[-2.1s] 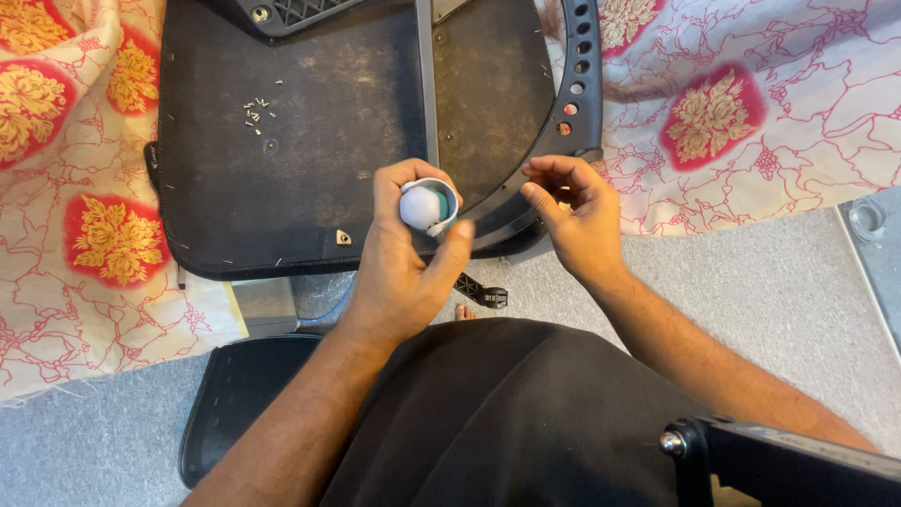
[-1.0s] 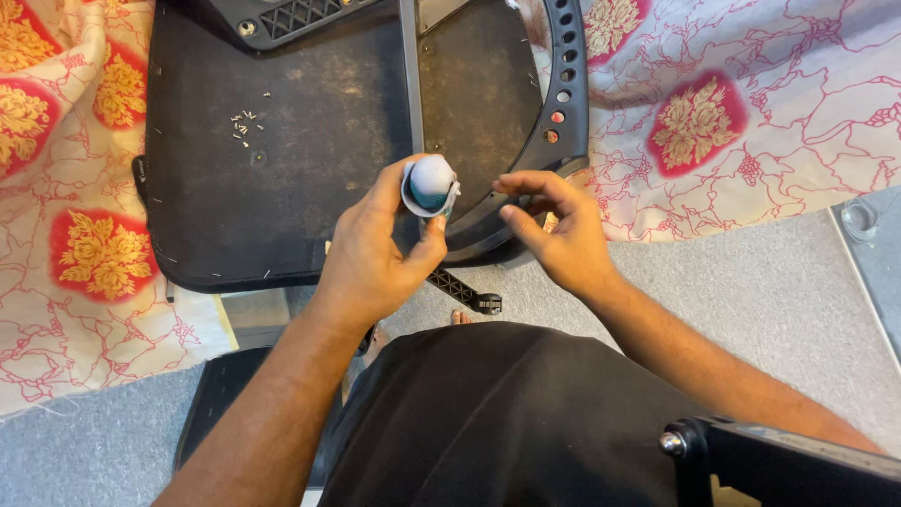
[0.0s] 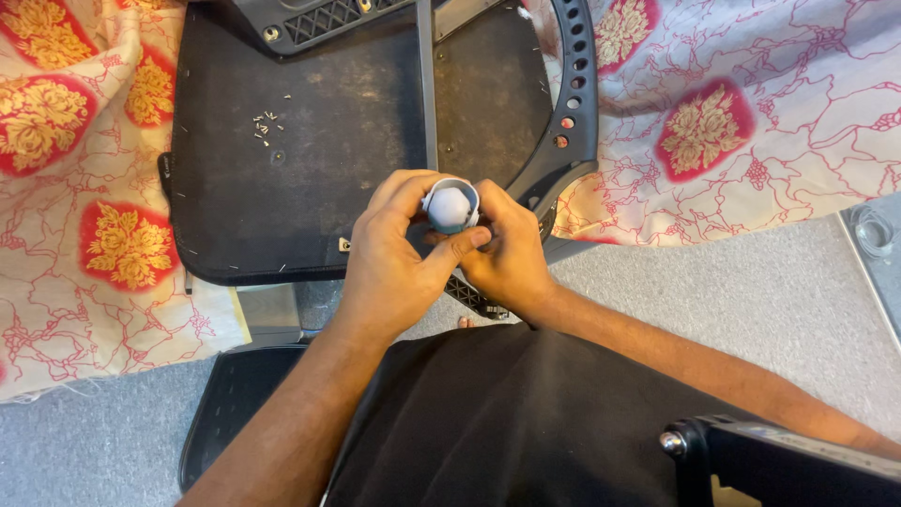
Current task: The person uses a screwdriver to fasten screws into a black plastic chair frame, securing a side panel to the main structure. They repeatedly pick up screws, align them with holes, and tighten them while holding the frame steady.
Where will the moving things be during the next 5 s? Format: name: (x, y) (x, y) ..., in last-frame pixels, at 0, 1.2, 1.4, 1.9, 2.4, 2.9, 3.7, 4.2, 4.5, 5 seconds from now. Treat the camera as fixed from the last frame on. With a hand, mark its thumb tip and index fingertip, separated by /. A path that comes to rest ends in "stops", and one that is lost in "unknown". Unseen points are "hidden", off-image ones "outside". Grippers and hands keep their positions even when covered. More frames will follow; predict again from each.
teal-handled screwdriver: (449, 208) (473, 202) (472, 203) (461, 201) (475, 196) (499, 221) (555, 216) (555, 191) (482, 233) (465, 239)
black plastic chair armrest frame: (548, 162) (548, 162) (548, 162) (548, 162) (548, 162) (548, 162) (519, 134) (438, 65) (427, 69) (439, 65)
left hand: (478, 236)/(458, 184) (502, 233)/(483, 184) (491, 238)/(479, 186) (490, 234)/(468, 181) (490, 232)/(468, 177) (439, 184)/(397, 141) (428, 156)/(402, 124) (371, 113)/(322, 75) (365, 96)/(333, 84) (373, 103)/(346, 93)
right hand: (446, 230)/(454, 204) (465, 226)/(474, 198) (470, 233)/(469, 196) (462, 237)/(464, 199) (462, 236)/(473, 179) (465, 238)/(492, 202) (608, 211)/(597, 185) (603, 214)/(625, 191) (524, 255)/(505, 218) (488, 261)/(476, 237)

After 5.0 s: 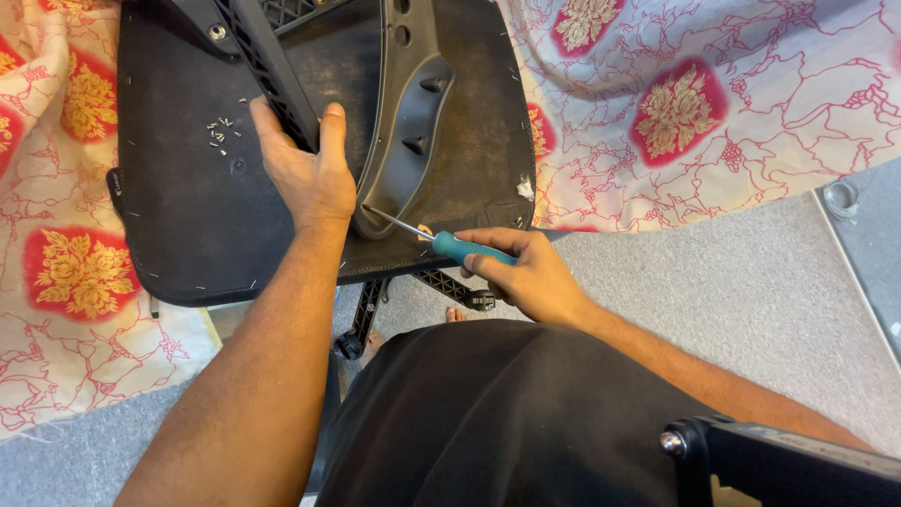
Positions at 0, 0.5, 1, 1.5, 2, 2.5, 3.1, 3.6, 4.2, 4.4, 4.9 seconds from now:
teal-handled screwdriver: (443, 244) (441, 244) (437, 244) (435, 241) (432, 248) (426, 251) (428, 243) (425, 240) (431, 241) (431, 247) (419, 246)
black plastic chair armrest frame: (400, 70) (409, 68) (414, 62) (387, 67) (386, 78) (391, 79) (393, 75) (378, 75) (409, 76) (417, 90) (412, 89)
left hand: (336, 107)/(306, 98) (341, 111)/(308, 100) (346, 115)/(309, 97) (325, 117)/(282, 92) (330, 123)/(300, 108) (334, 119)/(304, 109) (330, 124)/(300, 108) (324, 132)/(297, 114) (336, 140)/(323, 115) stops
right hand: (468, 265)/(455, 240) (466, 270)/(460, 240) (461, 237)/(442, 240) (450, 257)/(455, 248) (451, 277)/(447, 252) (447, 244)/(433, 258) (440, 237)/(429, 251) (448, 262)/(441, 238) (454, 229)/(433, 245) (457, 237)/(431, 248) (439, 268)/(428, 236)

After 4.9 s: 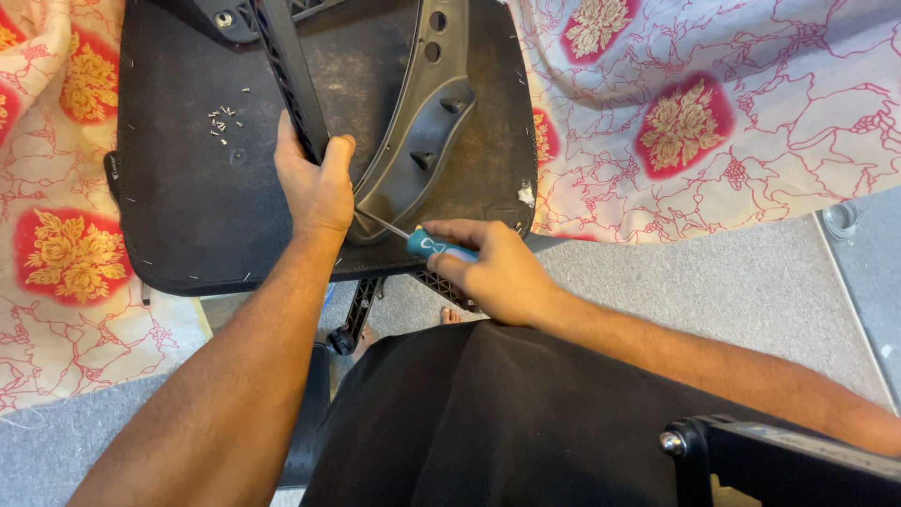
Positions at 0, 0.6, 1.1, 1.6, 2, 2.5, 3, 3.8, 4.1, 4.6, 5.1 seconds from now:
teal-handled screwdriver: (421, 244) (437, 247) (467, 212) (474, 203) (488, 223) (486, 223) (495, 223) (512, 235) (512, 227) (520, 220) (512, 221)
black plastic chair armrest frame: (425, 85) (426, 105) (465, 137) (471, 132) (471, 132) (471, 132) (471, 132) (471, 132) (475, 130) (478, 125) (482, 116)
small metal screw: hidden hidden hidden hidden hidden (396, 148) (417, 154) (437, 175) (438, 178) (447, 174) (441, 169)
left hand: (344, 138)/(332, 110) (339, 131)/(328, 126) (358, 130)/(348, 148) (228, 144)/(211, 140) (316, 112)/(318, 114) (388, 142)/(400, 146) (413, 148)/(423, 156) (424, 173)/(439, 183) (370, 137)/(319, 125) (386, 144)/(363, 119) (406, 141)/(380, 98)
right hand: (440, 267)/(429, 234) (473, 244)/(442, 241) (496, 225)/(470, 202) (501, 222)/(476, 195) (512, 244)/(495, 207) (514, 256)/(498, 208) (509, 263)/(502, 208) (526, 271)/(521, 223) (527, 259)/(521, 210) stops

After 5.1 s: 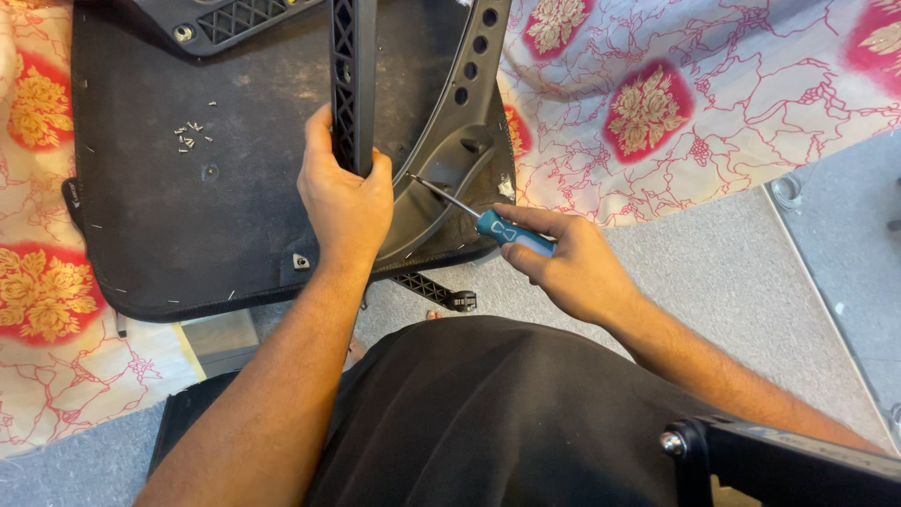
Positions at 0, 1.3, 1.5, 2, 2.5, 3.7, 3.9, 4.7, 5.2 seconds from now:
teal-handled screwdriver: (489, 223) (478, 230) (481, 233) (466, 220) (488, 204) (475, 210) (473, 207) (468, 198) (457, 190)
left hand: (374, 149)/(343, 107) (380, 162)/(348, 119) (391, 190)/(335, 111) (343, 186)/(305, 131) (404, 192)/(396, 163) (408, 193)/(394, 182) (411, 196)/(398, 185) stops
right hand: (507, 255)/(496, 210) (505, 241)/(491, 227) (506, 244)/(494, 231) (489, 223)/(478, 208) (519, 211)/(504, 192) (481, 235)/(494, 200) (479, 230)/(492, 197) (472, 218)/(488, 172) (467, 232)/(461, 193)

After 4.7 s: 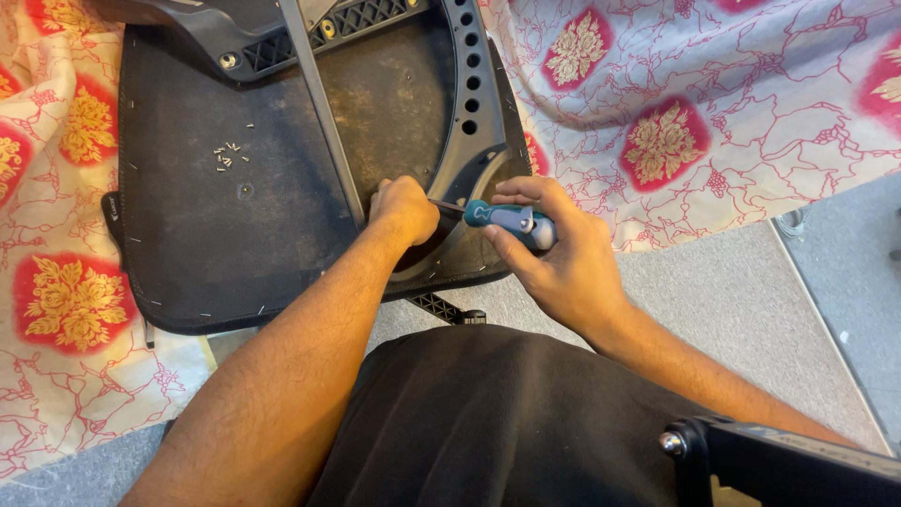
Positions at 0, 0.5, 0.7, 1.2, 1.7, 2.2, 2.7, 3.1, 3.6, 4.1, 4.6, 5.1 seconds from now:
teal-handled screwdriver: (487, 214) (477, 206) (482, 199) (486, 209) (482, 199) (484, 194) (481, 200) (492, 185) (514, 178) (513, 178) (516, 186) (497, 177)
black plastic chair armrest frame: (460, 149) (459, 150) (460, 150) (460, 149) (460, 149) (461, 149) (460, 148) (459, 148) (459, 146) (457, 145) (457, 146) (465, 120)
left hand: (425, 217)/(416, 203) (423, 218)/(415, 204) (426, 217)/(416, 202) (425, 215)/(415, 200) (427, 214)/(417, 203) (427, 214)/(414, 200) (426, 213)/(416, 200) (426, 215)/(406, 179) (502, 208)/(517, 152) (500, 202)/(512, 171) (500, 212)/(513, 176) (489, 208)/(476, 132)
right hand: (490, 233)/(506, 190) (485, 246)/(481, 209) (494, 197)/(521, 188) (486, 250)/(497, 199) (506, 215)/(492, 186) (510, 204)/(498, 180) (514, 212)/(495, 190) (506, 195)/(502, 177) (518, 212)/(527, 131) (548, 200)/(569, 152) (544, 190)/(541, 155) (488, 184)/(510, 154)

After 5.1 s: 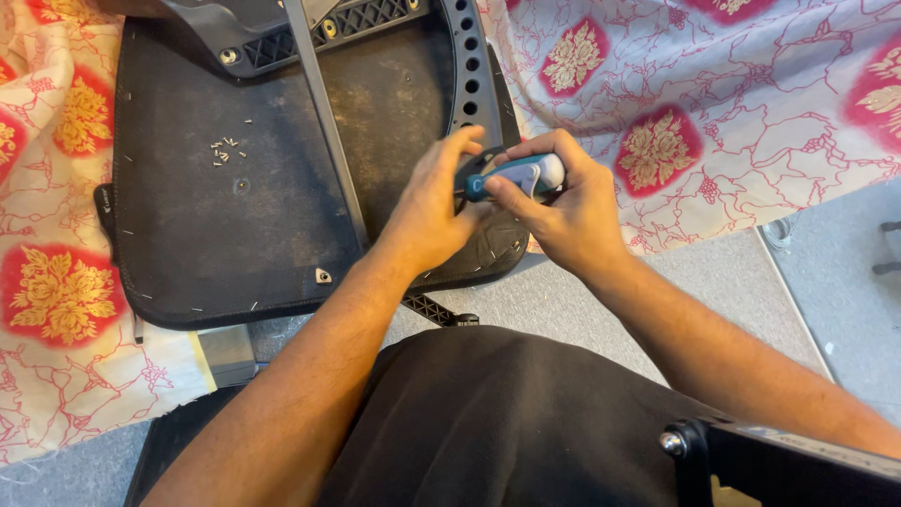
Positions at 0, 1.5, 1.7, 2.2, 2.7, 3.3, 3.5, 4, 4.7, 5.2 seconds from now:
teal-handled screwdriver: (500, 180) (460, 124) (456, 140) (469, 148) (476, 150) (478, 184) (488, 200) (481, 237) (488, 242) (496, 251)
black plastic chair armrest frame: (469, 124) (454, 99) (458, 92) (468, 109) (471, 103) (449, 151) (450, 147) (448, 141) stops
left hand: (491, 211)/(480, 136) (450, 175)/(453, 137) (450, 179)/(454, 144) (455, 183)/(465, 148) (455, 186)/(466, 147) (357, 148)/(343, 147) (378, 152)/(358, 135) (396, 218)/(362, 145) (347, 167)/(379, 169) (413, 222)/(417, 196)
right hand: (492, 187)/(513, 158) (444, 146)/(443, 79) (459, 181)/(444, 107) (473, 170)/(457, 119) (459, 167)/(457, 115) (492, 190)/(493, 166) (504, 209)/(495, 187) (491, 260)/(489, 228) (504, 269)/(503, 234) (511, 280)/(510, 247)

